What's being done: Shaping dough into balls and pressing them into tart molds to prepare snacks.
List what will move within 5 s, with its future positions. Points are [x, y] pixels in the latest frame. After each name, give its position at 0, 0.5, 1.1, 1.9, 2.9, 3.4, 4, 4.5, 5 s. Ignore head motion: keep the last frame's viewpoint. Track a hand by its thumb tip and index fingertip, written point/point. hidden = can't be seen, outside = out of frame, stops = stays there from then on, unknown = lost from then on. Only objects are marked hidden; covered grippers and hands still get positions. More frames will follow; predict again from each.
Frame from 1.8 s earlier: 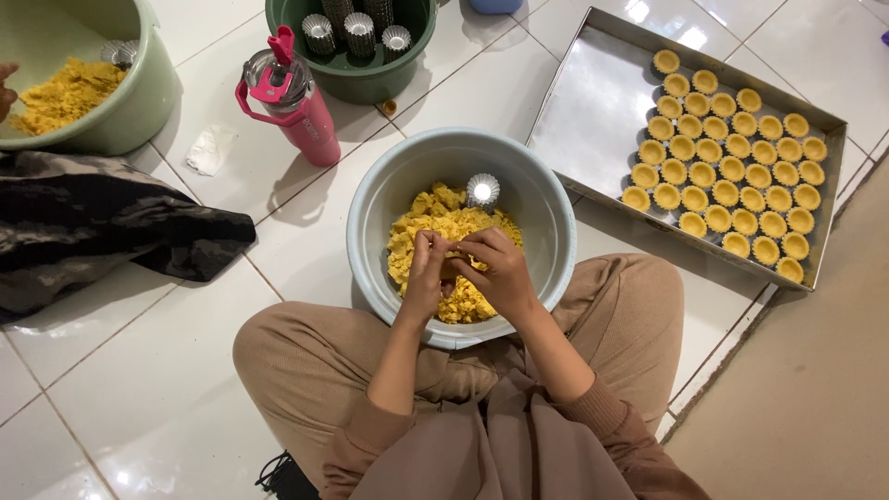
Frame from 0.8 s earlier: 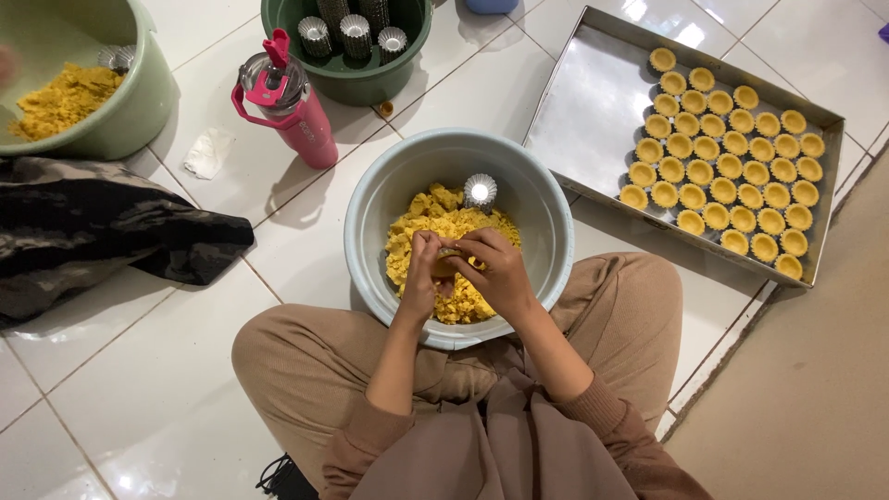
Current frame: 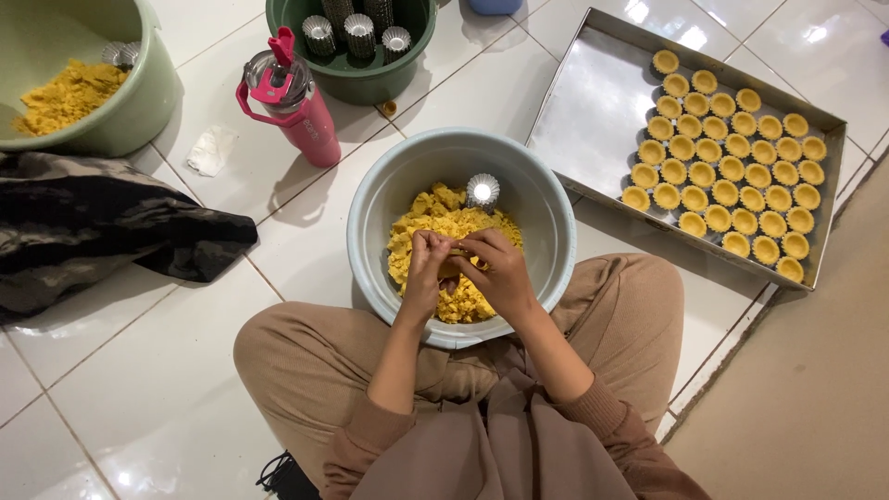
fluted tart mold lined with yellow dough: [450, 261] [446, 259] [449, 259] [459, 248] [463, 271] [464, 278] [458, 263] stops
left hand: [441, 239]/[435, 243] [433, 241]/[434, 244] [440, 240]/[436, 242] [462, 247]/[461, 234] [417, 238]/[472, 265] [427, 239]/[476, 261] [429, 235]/[458, 249] [434, 238]/[458, 242] [438, 239]/[460, 246]
right hand: [456, 253]/[454, 239] [456, 250]/[456, 239] [459, 251]/[458, 238] [474, 242]/[473, 226] [480, 237]/[449, 212] [489, 231]/[437, 210] [531, 258]/[468, 196] [529, 265]/[484, 189] [501, 280]/[450, 213]

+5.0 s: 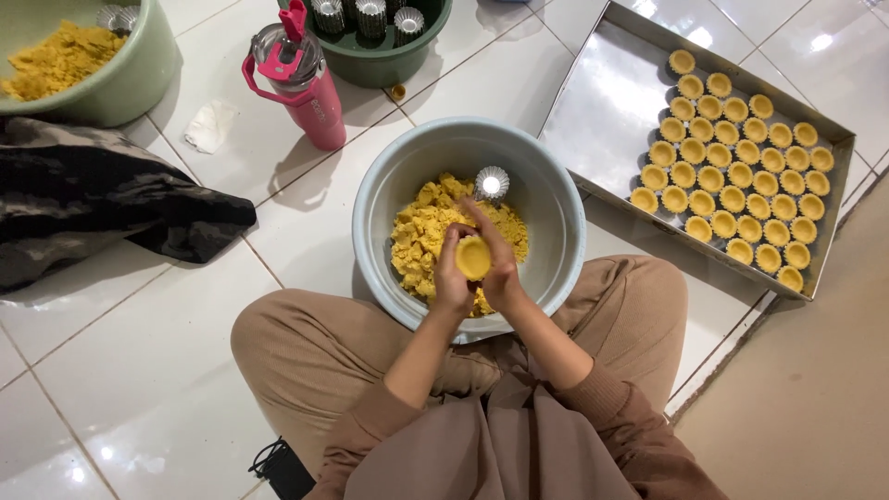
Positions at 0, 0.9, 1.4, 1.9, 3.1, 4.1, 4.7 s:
fluted tart mold lined with yellow dough: [474, 257] [473, 259] [462, 257] [471, 266] [463, 258] [474, 237] [476, 241]
left hand: [450, 229]/[471, 237] [455, 238]/[471, 224] [430, 236]/[457, 232] [452, 235]/[469, 240] [434, 225]/[496, 202] [471, 239]/[464, 222] [474, 243]/[476, 230]
right hand: [516, 276]/[464, 203] [521, 275]/[450, 212] [539, 270]/[482, 188] [502, 296]/[461, 200] [424, 263]/[425, 219] [489, 232]/[490, 218] [489, 239]/[490, 218]

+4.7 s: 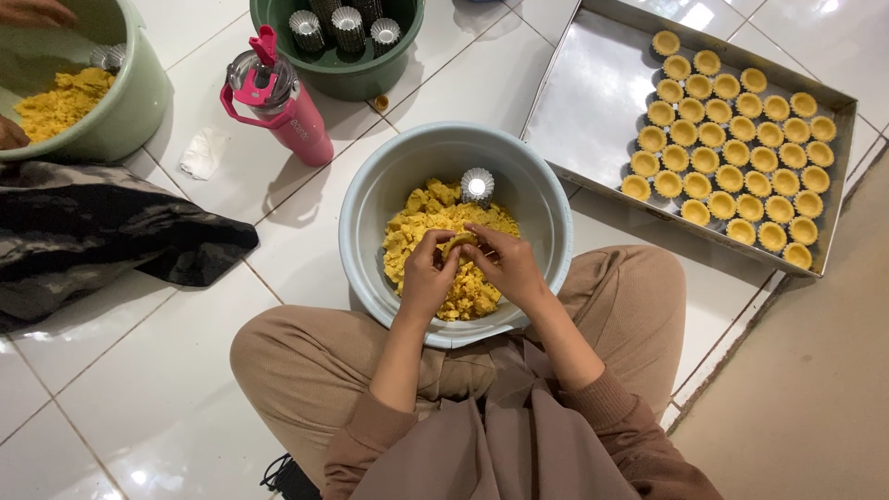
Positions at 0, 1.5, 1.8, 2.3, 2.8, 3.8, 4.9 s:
fluted tart mold lined with yellow dough: [457, 247] [460, 248] [462, 247] [462, 248] [462, 249] [441, 272] [448, 275]
left hand: [455, 250]/[456, 237] [461, 252]/[459, 235] [458, 250]/[469, 231] [458, 249]/[467, 233] [461, 249]/[465, 234] [384, 247]/[455, 264] [425, 252]/[449, 253]
right hand: [469, 245]/[469, 224] [475, 242]/[471, 227] [473, 245]/[469, 228] [474, 245]/[469, 228] [477, 243]/[469, 231] [496, 249]/[470, 232] [507, 270]/[449, 196]

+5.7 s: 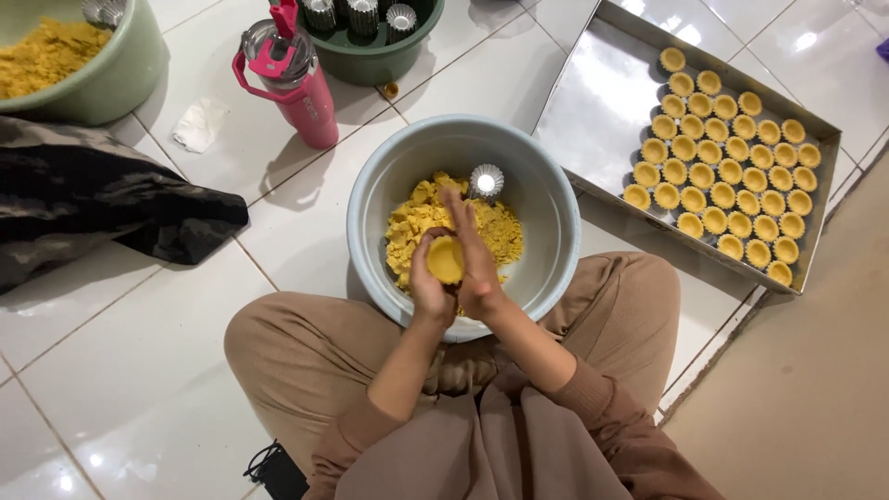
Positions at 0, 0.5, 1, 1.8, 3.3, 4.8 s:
left hand: [421, 239]/[441, 235] [427, 235]/[441, 236] [421, 240]/[444, 234] [441, 245]/[454, 243] [417, 229]/[470, 219] [436, 229]/[459, 241]
right hand: [496, 300]/[453, 189] [524, 259]/[459, 169] [494, 304]/[441, 196] [495, 210]/[453, 210] [483, 297]/[477, 193] [451, 250]/[448, 235]

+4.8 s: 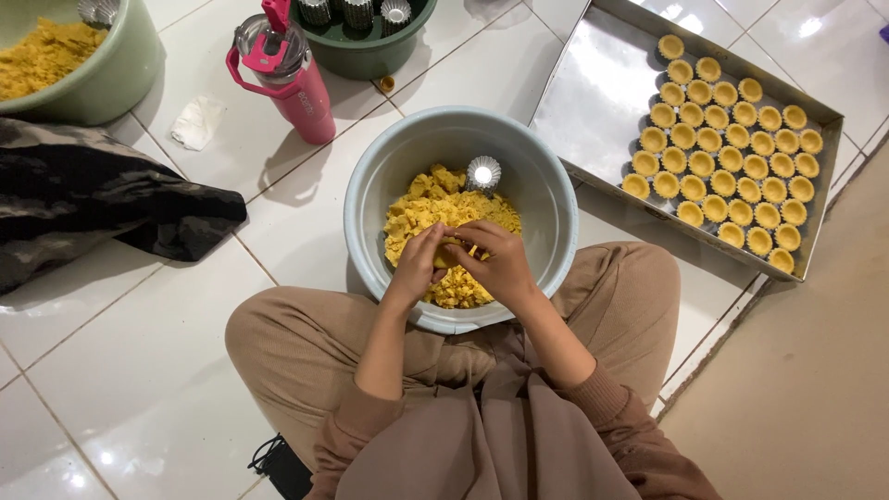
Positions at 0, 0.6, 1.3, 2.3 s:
left hand: [435, 223]/[459, 234] [438, 229]/[458, 237] [427, 226]/[442, 230] [446, 229]/[451, 238]

